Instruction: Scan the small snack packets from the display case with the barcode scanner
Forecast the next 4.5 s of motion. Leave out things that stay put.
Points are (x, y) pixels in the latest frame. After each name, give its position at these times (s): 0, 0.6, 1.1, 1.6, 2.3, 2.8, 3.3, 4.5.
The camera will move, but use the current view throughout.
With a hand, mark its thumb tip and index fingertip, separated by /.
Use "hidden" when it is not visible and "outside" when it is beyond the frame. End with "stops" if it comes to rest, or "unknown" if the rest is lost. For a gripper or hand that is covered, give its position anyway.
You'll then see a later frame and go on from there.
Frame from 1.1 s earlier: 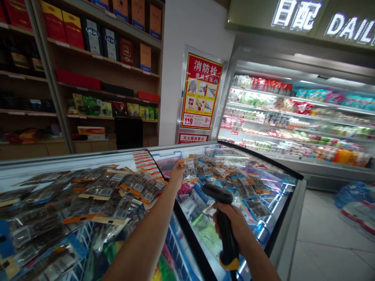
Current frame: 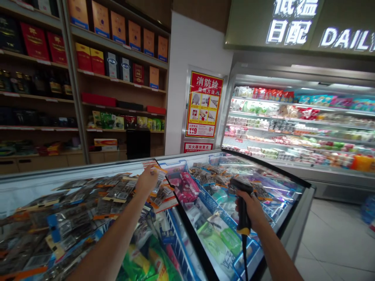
black and yellow barcode scanner: (243, 205) (278, 212) (310, 216) (348, 232) hidden hidden (331, 234) (264, 234)
pile of small snack packets: (214, 176) (214, 176) (235, 181) (224, 189) (218, 194) (219, 189) (235, 193) (213, 186)
left hand: (155, 173)/(154, 166) (201, 164)/(194, 157) (218, 178)/(212, 172) (286, 205)/(275, 187) (299, 243)/(289, 218) (252, 185)/(245, 173) (237, 177)/(231, 177) (138, 203)/(143, 197)
right hand: (237, 191)/(238, 197) (269, 195)/(267, 203) (303, 206)/(295, 210) (338, 223)/(323, 225) unknown

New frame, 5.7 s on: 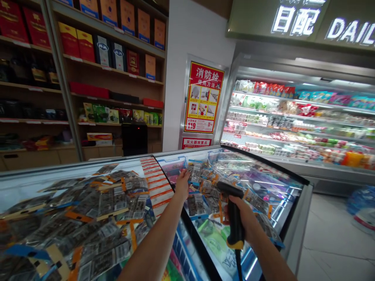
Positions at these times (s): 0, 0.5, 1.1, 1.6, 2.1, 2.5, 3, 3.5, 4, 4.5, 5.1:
black and yellow barcode scanner: (234, 213) (230, 235) (231, 235) (233, 238) (237, 239) (244, 228) (251, 229) (253, 229) (252, 232) (232, 250) (218, 214)
clear snack packet with blue trim: (193, 175) (195, 173) (193, 171) (193, 170) (192, 171) (175, 178) (148, 189) (150, 193) stops
clear snack packet with blue trim: hidden hidden hidden hidden hidden hidden hidden (198, 204) (196, 193) (191, 181) (189, 178)
left hand: (191, 172)/(189, 168) (193, 174)/(190, 170) (192, 173)/(188, 170) (192, 174)/(189, 170) (190, 172)/(188, 170) (172, 176)/(172, 175) (147, 188)/(150, 178) (198, 201)/(191, 198) (197, 191)/(196, 185) (192, 175)/(189, 172) (189, 172)/(188, 168)
right hand: (228, 195)/(225, 202) (222, 210)/(220, 219) (223, 211)/(220, 219) (224, 210)/(222, 222) (228, 213)/(226, 222) (235, 206)/(233, 215) (242, 207)/(242, 214) (243, 208)/(241, 214) (242, 209)/(240, 219) (222, 223)/(219, 231) (212, 196)/(210, 204)

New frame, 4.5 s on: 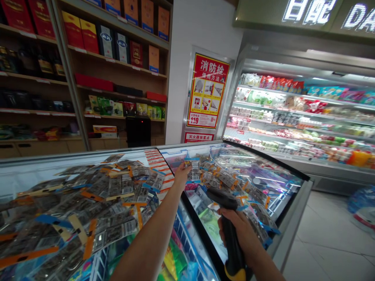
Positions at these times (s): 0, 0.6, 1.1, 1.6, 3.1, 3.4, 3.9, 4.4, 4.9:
black and yellow barcode scanner: (229, 230) (218, 200) (217, 224) (218, 224) (215, 208) (219, 213) (220, 213) (246, 206) (239, 202)
clear snack packet with blue trim: (193, 171) (191, 168) (186, 166) (187, 167) (185, 167) (187, 166) (188, 166) (154, 181) (156, 192)
left hand: (194, 166)/(192, 163) (192, 163)/(190, 160) (188, 161)/(186, 158) (189, 161)/(186, 160) (185, 161)/(184, 159) (187, 161)/(187, 159) (189, 160)/(188, 158) (149, 165)/(148, 157) (210, 177)/(214, 175)
right hand: (221, 207)/(218, 215) (213, 184)/(210, 191) (210, 203)/(206, 212) (211, 203)/(208, 211) (207, 192)/(208, 203) (214, 194)/(211, 201) (214, 193)/(214, 209) (239, 189)/(241, 199) (236, 187)/(235, 197)

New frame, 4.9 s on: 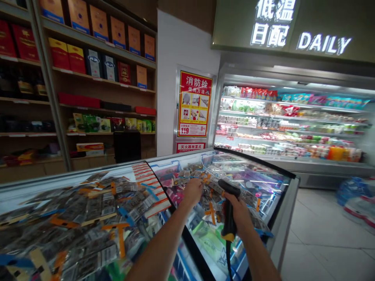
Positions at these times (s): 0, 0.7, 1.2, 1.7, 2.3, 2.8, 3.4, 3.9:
black and yellow barcode scanner: (229, 208) (225, 211) (214, 222) (214, 222) (214, 228) (207, 220) (208, 227) (208, 227)
clear snack packet with orange trim: hidden (192, 185) (187, 179) (186, 175) (187, 174) (180, 169) (185, 174) (186, 176)
left hand: (201, 185)/(204, 183) (196, 188)/(188, 181) (182, 170)/(184, 168) (187, 172)/(186, 170) (188, 170)/(186, 167) (181, 166)/(178, 161) (186, 170)/(184, 167) (187, 170)/(184, 169)
right hand: (224, 193)/(225, 203) (221, 196)/(221, 206) (208, 202)/(205, 208) (208, 203)/(206, 209) (208, 206)/(206, 215) (201, 198)/(199, 208) (202, 204)/(200, 215) (202, 202)/(203, 214)

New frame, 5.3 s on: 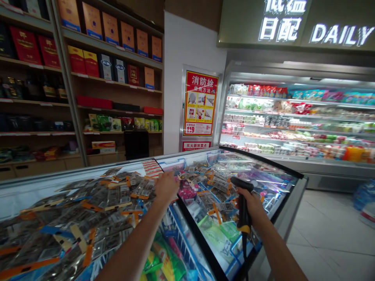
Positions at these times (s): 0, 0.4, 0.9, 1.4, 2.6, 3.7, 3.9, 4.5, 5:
black and yellow barcode scanner: (243, 203) (237, 206) (218, 207) (213, 219) (227, 195) (226, 198) (226, 199) (223, 200) (218, 205)
clear snack packet with orange trim: hidden (211, 195) (191, 177) (188, 175) (155, 177) hidden hidden hidden hidden
left hand: (176, 181)/(175, 177) (210, 195)/(207, 189) (190, 171)/(188, 170) (187, 169)/(185, 169) (172, 168)/(173, 164) unknown
right hand: (237, 188)/(238, 194) (232, 191)/(232, 199) (213, 190)/(212, 198) (207, 197)/(206, 206) (222, 181)/(222, 188) (221, 185)/(221, 194) (219, 186)/(220, 195) (220, 185)/(217, 191) (213, 189)/(209, 196)

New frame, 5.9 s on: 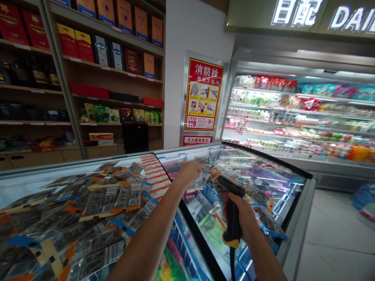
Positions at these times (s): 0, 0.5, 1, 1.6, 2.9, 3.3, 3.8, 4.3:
black and yellow barcode scanner: (232, 209) (234, 209) (232, 209) (232, 210) (224, 226) (238, 204) (237, 204) (234, 208)
clear snack packet with pale trim: (196, 181) (197, 178) (198, 174) (199, 175) (189, 169) (171, 171) (145, 175) (151, 184)
right hand: (228, 192)/(225, 197) (230, 192)/(226, 197) (229, 192)/(225, 197) (228, 192)/(224, 197) (217, 202)/(214, 211) (231, 186)/(229, 195) (231, 187)/(229, 195) (229, 192)/(227, 201)

